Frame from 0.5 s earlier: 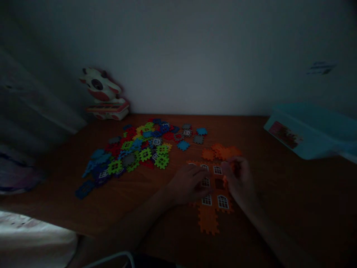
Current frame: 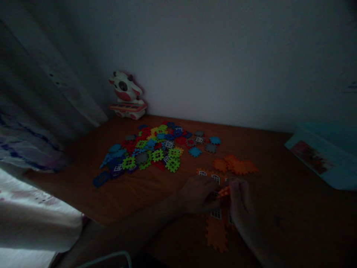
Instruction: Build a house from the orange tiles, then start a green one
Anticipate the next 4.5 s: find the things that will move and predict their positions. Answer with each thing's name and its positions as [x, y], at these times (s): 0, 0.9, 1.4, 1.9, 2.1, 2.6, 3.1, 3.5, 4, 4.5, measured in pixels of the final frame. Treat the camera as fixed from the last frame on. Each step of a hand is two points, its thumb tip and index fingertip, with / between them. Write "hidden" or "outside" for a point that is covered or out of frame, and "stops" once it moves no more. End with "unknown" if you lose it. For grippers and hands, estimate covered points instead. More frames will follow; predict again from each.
small stack of orange tiles: [224, 192] [217, 180] [216, 180] [218, 185] [218, 188] [218, 185] [218, 189] [210, 170] [206, 168] [206, 167]
left hand: [221, 201]/[219, 192] [216, 184]/[213, 184] [218, 186]/[212, 187] [216, 183]/[212, 187] [217, 192]/[213, 186] [219, 199]/[214, 180] [219, 201]/[218, 180] [216, 181]/[210, 168] [213, 175]/[207, 166] [212, 174]/[205, 165]
right hand: [234, 181]/[229, 185] [220, 187]/[223, 171] [218, 190]/[218, 171] [215, 195]/[218, 172] [217, 198]/[218, 174] [217, 197]/[221, 173] [218, 198]/[218, 178] [234, 178]/[233, 167] [226, 167]/[228, 159] [231, 168]/[230, 161]

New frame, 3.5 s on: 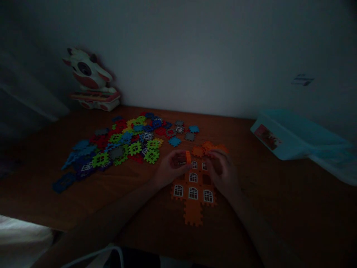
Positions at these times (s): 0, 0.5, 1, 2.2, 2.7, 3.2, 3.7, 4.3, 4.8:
bunch of orange tiles: [211, 149] [208, 151] [210, 152] [211, 154] [221, 152] [238, 155] [238, 151] [222, 154] [231, 155]
right hand: [209, 162]/[208, 152] [203, 152]/[205, 145] [208, 153]/[207, 147] [206, 155]/[208, 149] [211, 150]/[222, 148] [226, 154]/[242, 154] [227, 150]/[238, 147] [218, 152]/[218, 149] [224, 153]/[228, 151]

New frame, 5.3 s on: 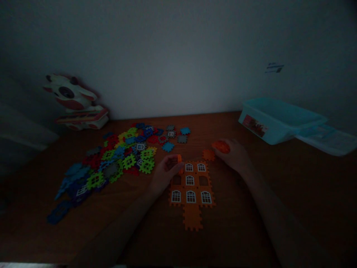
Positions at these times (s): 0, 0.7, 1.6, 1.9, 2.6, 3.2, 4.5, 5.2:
small stack of orange tiles: [178, 159] [168, 154] [172, 156] [172, 157] [183, 162] [181, 163] [172, 158] [166, 154]
bunch of orange tiles: [220, 147] [214, 153] [223, 148] [216, 151] [199, 160] [196, 161] [211, 157] [221, 147]
left hand: [184, 163]/[179, 158] [166, 152]/[167, 147] [166, 150]/[172, 150] [167, 151]/[172, 150] [183, 166]/[182, 154] [185, 170]/[182, 158] [171, 155]/[171, 149] [162, 149]/[163, 147]
right hand: [214, 149]/[218, 142] [207, 154]/[213, 148] [227, 133]/[216, 141] unknown

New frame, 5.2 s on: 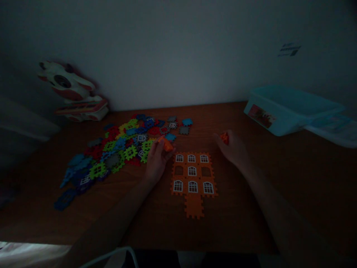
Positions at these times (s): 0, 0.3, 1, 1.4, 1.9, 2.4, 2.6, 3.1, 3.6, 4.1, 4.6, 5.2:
small stack of orange tiles: [167, 145] [168, 145] [171, 147] [173, 148] [181, 158] [183, 159] [174, 151] [165, 156] [161, 161] [160, 164] [166, 164] [164, 164]
bunch of orange tiles: [224, 138] [219, 142] [215, 144] [214, 143] [222, 147] stops
plain orange tile: hidden hidden hidden hidden hidden [187, 160] [193, 150] [211, 163] [215, 167] [217, 167] [217, 166] [224, 171]
left hand: [163, 140]/[164, 138] [164, 140]/[165, 139] [166, 141]/[168, 140] [169, 144]/[170, 143] [184, 158]/[182, 149] [183, 158]/[184, 150] [172, 147]/[176, 143] [172, 154]/[168, 151] [168, 161]/[163, 156] [165, 163]/[166, 157] [168, 169]/[171, 158] [167, 174]/[170, 162]
right hand: [214, 133]/[220, 138] [208, 143]/[216, 141] [204, 146]/[211, 137] [204, 143]/[209, 135] [187, 168]/[180, 150] [186, 169]/[182, 147] [188, 161]/[190, 138] [209, 172]/[207, 155] [214, 174]/[210, 161] [214, 174]/[209, 161] [213, 172]/[210, 160] [222, 175]/[217, 164]

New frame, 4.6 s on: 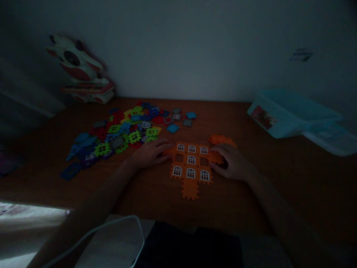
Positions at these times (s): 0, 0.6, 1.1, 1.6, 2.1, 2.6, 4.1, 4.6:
right hand: [212, 163]/[210, 152] [220, 166]/[217, 156] [216, 168]/[211, 160] [216, 169]/[213, 161] [219, 169]/[213, 162] [219, 170]/[216, 152] [221, 166]/[219, 156] [219, 166]/[215, 159]

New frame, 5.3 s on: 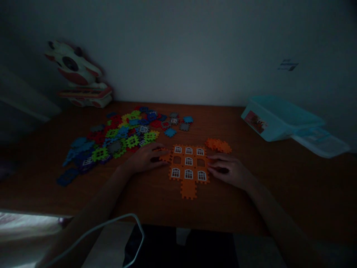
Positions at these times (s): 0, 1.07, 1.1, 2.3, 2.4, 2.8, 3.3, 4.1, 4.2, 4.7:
small stack of orange tiles: [163, 153] [164, 154] [164, 154] hidden hidden hidden [153, 146] [158, 147] [159, 147] [162, 151]
left hand: [165, 162]/[169, 153] [167, 164]/[170, 155] [167, 164]/[170, 155] [168, 160]/[171, 156] [166, 161]/[169, 157] [163, 153]/[170, 146] [160, 146]/[160, 135] [161, 149]/[165, 142] [162, 151]/[167, 145] [165, 154]/[170, 149]
right hand: [211, 168]/[209, 168] [208, 155]/[209, 158] [208, 155]/[209, 158] [207, 153]/[208, 154] [213, 148]/[213, 149] [215, 147]/[218, 139] [219, 148]/[220, 141] [221, 145]/[228, 138] [216, 149]/[222, 141] [210, 155]/[213, 147]

